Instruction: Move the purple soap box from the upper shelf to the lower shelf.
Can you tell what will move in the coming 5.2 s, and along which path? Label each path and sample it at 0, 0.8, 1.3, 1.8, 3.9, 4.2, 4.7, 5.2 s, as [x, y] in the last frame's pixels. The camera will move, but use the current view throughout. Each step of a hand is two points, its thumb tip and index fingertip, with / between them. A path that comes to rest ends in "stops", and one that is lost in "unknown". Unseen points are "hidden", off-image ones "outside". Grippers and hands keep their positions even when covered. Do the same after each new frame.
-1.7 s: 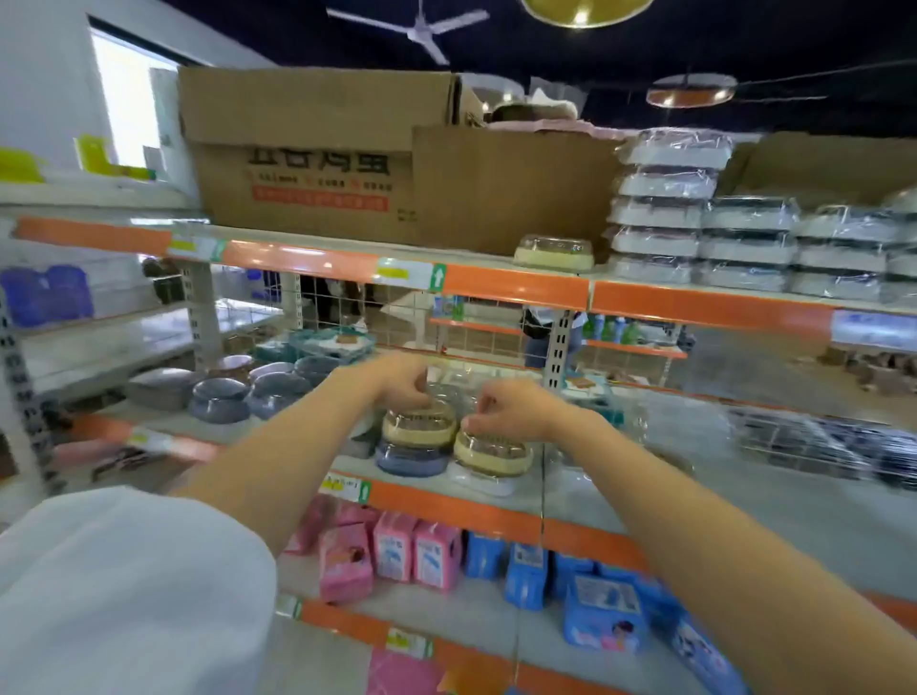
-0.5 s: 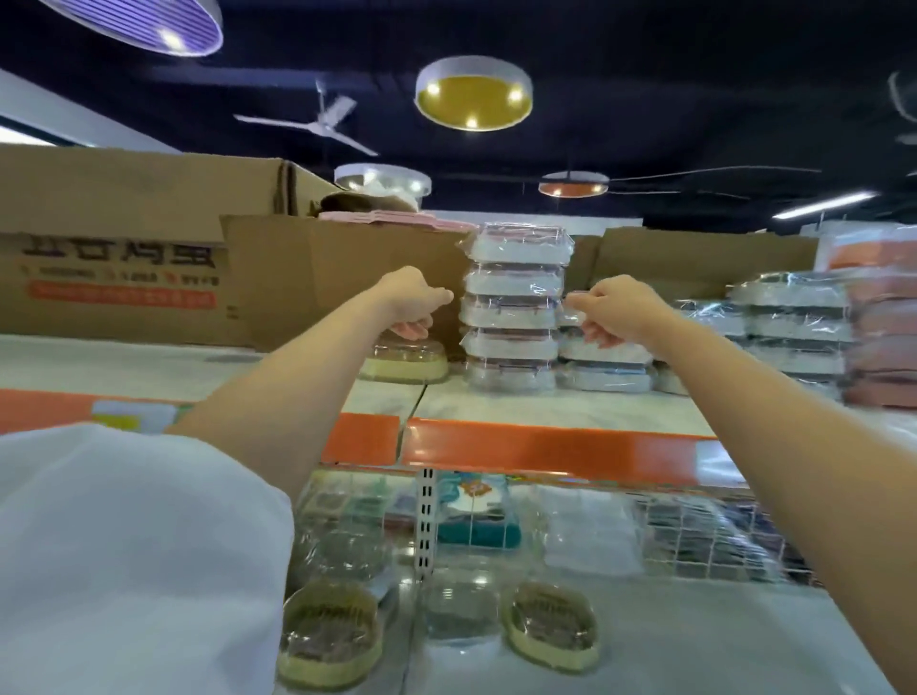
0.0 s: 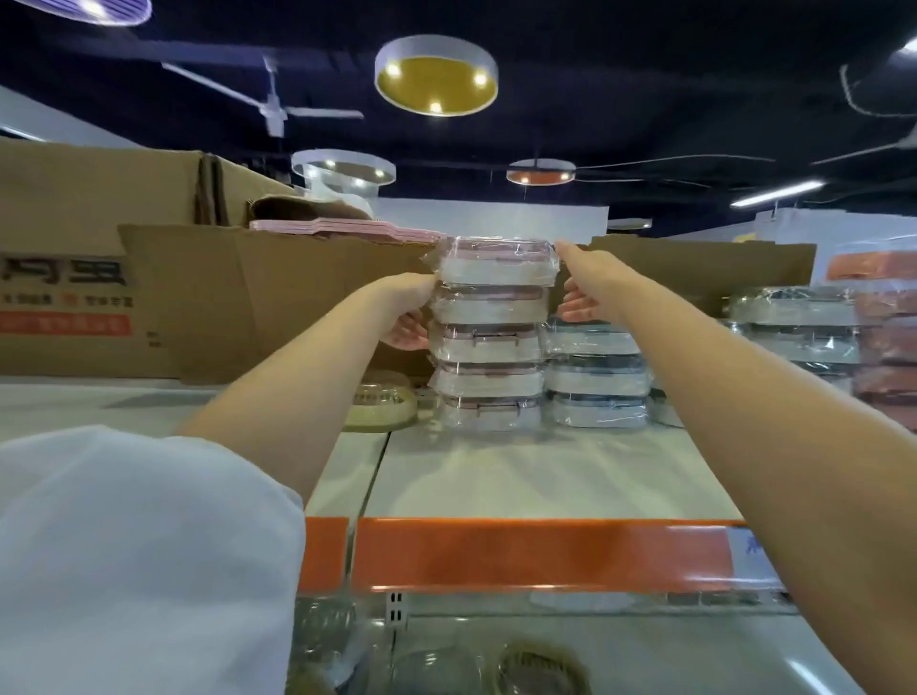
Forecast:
pink-lidded white soap box: [496, 262] [477, 268] [433, 346] [320, 487] outside outside stops
pink-lidded white soap box: [490, 305] [456, 324] [356, 405] [186, 560] outside outside stops
left hand: [444, 282]/[433, 322] [423, 265]/[444, 297] [316, 351]/[318, 379] [115, 546]/[136, 569] outside outside outside [139, 593]/[60, 653]
right hand: [555, 239]/[562, 274] [511, 248]/[514, 278] [486, 330]/[472, 375] [329, 548]/[341, 540] outside outside outside [241, 688]/[310, 637]

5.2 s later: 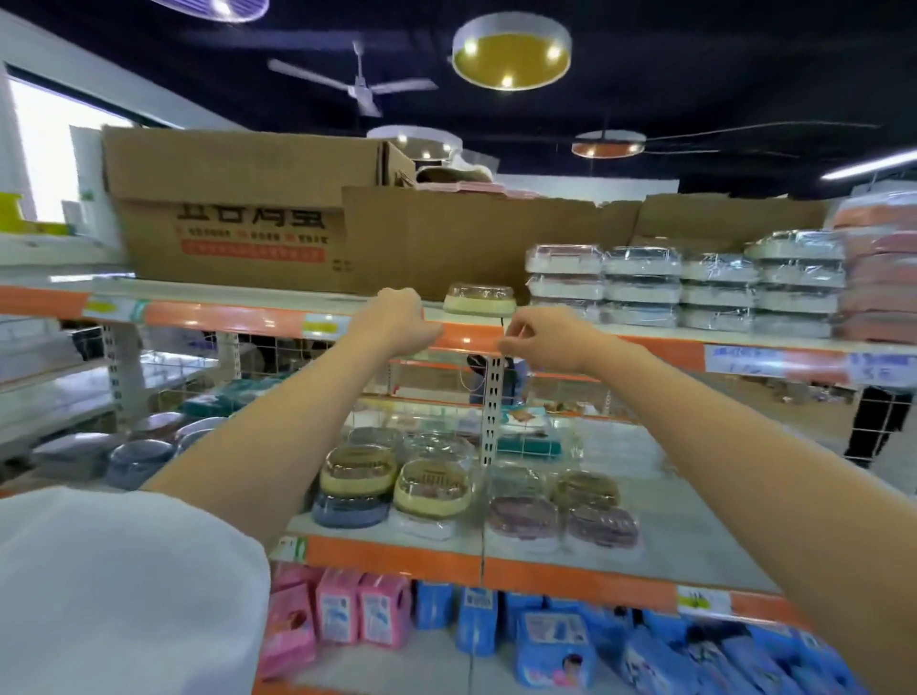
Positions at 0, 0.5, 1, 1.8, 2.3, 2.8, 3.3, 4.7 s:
pink-lidded white soap box: [565, 259] [565, 259] [565, 259] [560, 261] [570, 259] [578, 262] [586, 256] [617, 489]
yellow soap box with clear lid: [479, 299] [479, 299] [479, 299] [486, 306] [491, 310] [508, 315] [517, 293] [517, 487]
left hand: [436, 326]/[410, 343] [473, 284]/[459, 303] [473, 271]/[456, 282] [495, 283]/[461, 296] [497, 286]/[462, 287] [525, 285]/[486, 297] [531, 268]/[458, 271] [533, 469]/[509, 468]
right hand: [489, 343]/[504, 345] [577, 289]/[589, 301] [588, 241]/[613, 252] [570, 247]/[583, 266] [574, 249]/[585, 268] [591, 253]/[592, 276] [604, 250]/[604, 277] [638, 476]/[643, 499]

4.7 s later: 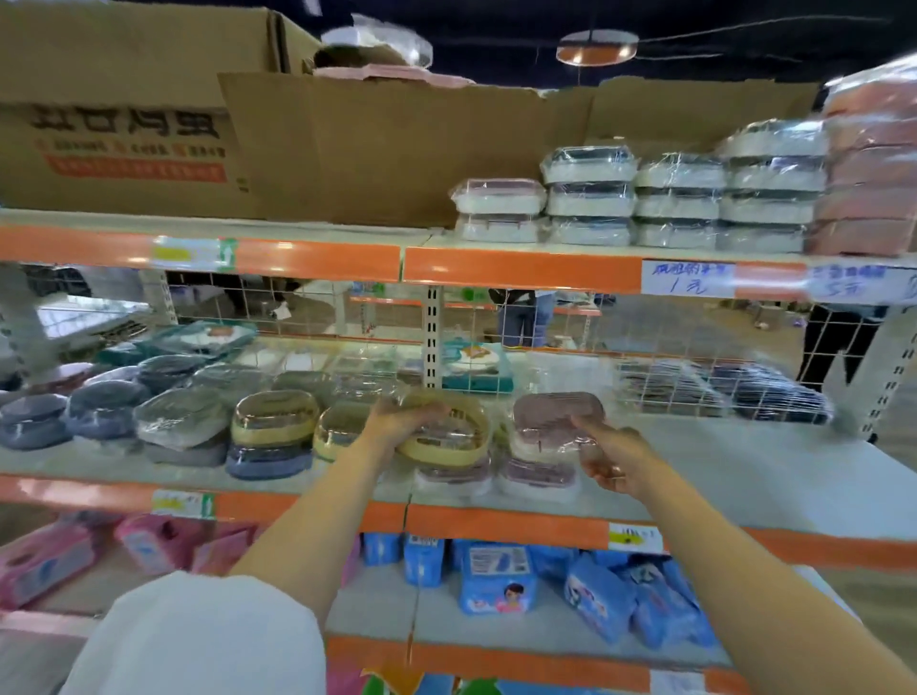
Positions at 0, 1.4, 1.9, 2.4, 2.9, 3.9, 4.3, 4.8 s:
pink-lidded white soap box: [555, 427] [537, 448] stops
left hand: [450, 412]/[429, 411] [442, 439]/[426, 414] [411, 445]/[393, 448] [427, 250]/[405, 249] [459, 182]/[437, 208] [494, 174]/[467, 201] [503, 169]/[468, 189] [493, 174]/[450, 185]
right hand: [568, 415]/[574, 439] [549, 448]/[569, 444] [451, 459]/[479, 455] [472, 275]/[502, 276] [597, 187]/[619, 222] [610, 126]/[623, 174] [606, 149]/[620, 166] [607, 151]/[608, 168]

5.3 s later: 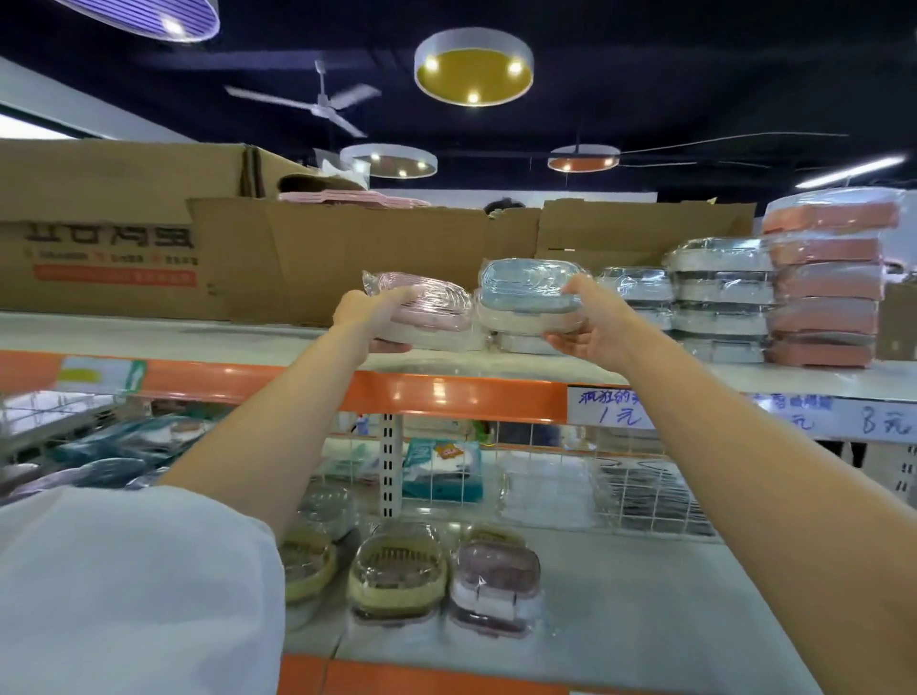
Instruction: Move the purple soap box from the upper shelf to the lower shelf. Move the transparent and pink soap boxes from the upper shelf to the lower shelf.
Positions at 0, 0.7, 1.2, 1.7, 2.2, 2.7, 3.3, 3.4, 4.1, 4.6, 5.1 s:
pink-lidded white soap box: [421, 311] [361, 394] [399, 507] [406, 518] [405, 493] [405, 503] [419, 518] [412, 516] stops
blue-lidded white soap box: [530, 295] [514, 419] [521, 556] [514, 530] [499, 503] [486, 507] [488, 519] stops
left hand: [424, 290]/[390, 303] [368, 404]/[349, 404] [395, 510]/[397, 518] [394, 519]/[387, 517] [394, 481]/[377, 490] [404, 490]/[392, 499] [396, 504]/[384, 493] [400, 502]/[390, 491] [417, 572]/[402, 524] [403, 598]/[387, 579] [456, 408]/[427, 409]
right hand: [554, 295]/[555, 303] [557, 447]/[554, 457] [549, 561]/[554, 561] [535, 525]/[535, 539] [514, 498]/[518, 515] [505, 497]/[507, 515] [518, 509]/[528, 537] [516, 512]/[531, 524] [497, 586]/[512, 567] [462, 653]/[505, 633] [482, 423]/[527, 430]

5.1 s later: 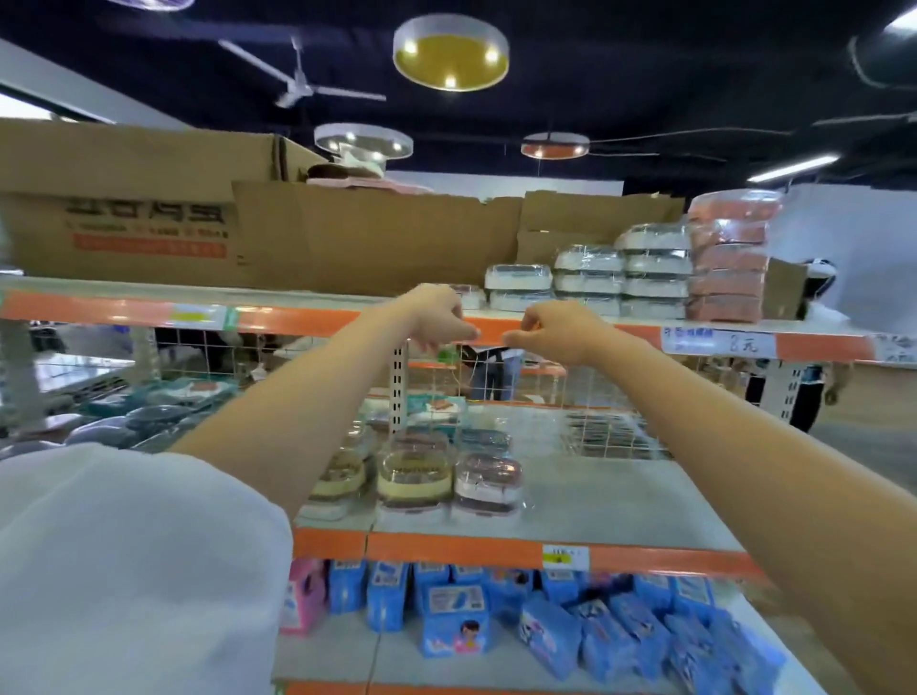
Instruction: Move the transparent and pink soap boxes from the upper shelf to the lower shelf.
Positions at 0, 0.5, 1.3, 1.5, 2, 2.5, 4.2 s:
pink-lidded white soap box: [466, 297] [466, 297] [466, 297] [454, 297] [452, 288] [452, 278] [518, 453]
blue-lidded white soap box: [517, 278] [517, 278] [513, 280] [512, 281] [510, 275] [517, 274] [608, 456]
left hand: [478, 329]/[456, 333] [459, 283]/[439, 300] [452, 275]/[426, 287] [450, 277]/[427, 287] [456, 275]/[404, 264] [460, 272]/[405, 267] [529, 444]/[493, 447]
right hand: [497, 333]/[522, 343] [540, 287]/[559, 304] [528, 252]/[544, 282] [525, 259]/[537, 277] [515, 269]/[535, 282] [522, 276]/[531, 280] [627, 453]/[624, 461]

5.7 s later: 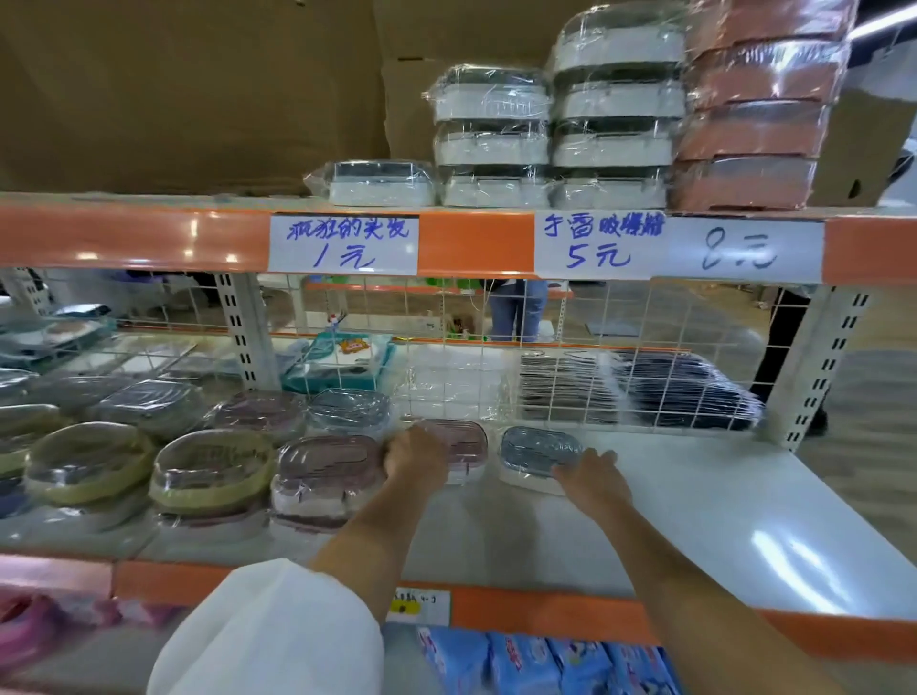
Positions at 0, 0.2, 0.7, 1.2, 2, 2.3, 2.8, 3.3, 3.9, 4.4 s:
blue-lidded white soap box: [375, 185] [375, 185] [375, 185] [375, 185] [375, 185] [375, 185] [382, 189] [380, 186] [385, 186] [370, 146]
left hand: [424, 452]/[419, 433] [429, 463]/[429, 436] [309, 509]/[311, 499] [128, 380]/[138, 362] [294, 143]/[245, 162] [340, 130]/[309, 152] [370, 148]/[331, 184] [368, 162]/[344, 181] [393, 160]/[360, 188] [388, 132]/[318, 137]
right hand: [558, 463]/[582, 463] [534, 475]/[552, 454] [388, 538]/[439, 495] [181, 424]/[293, 415] [471, 111]/[509, 121] [511, 90]/[546, 95] [504, 51]/[535, 112] [513, 65]/[540, 114] [506, 78]/[518, 95] [496, 93]/[504, 95]

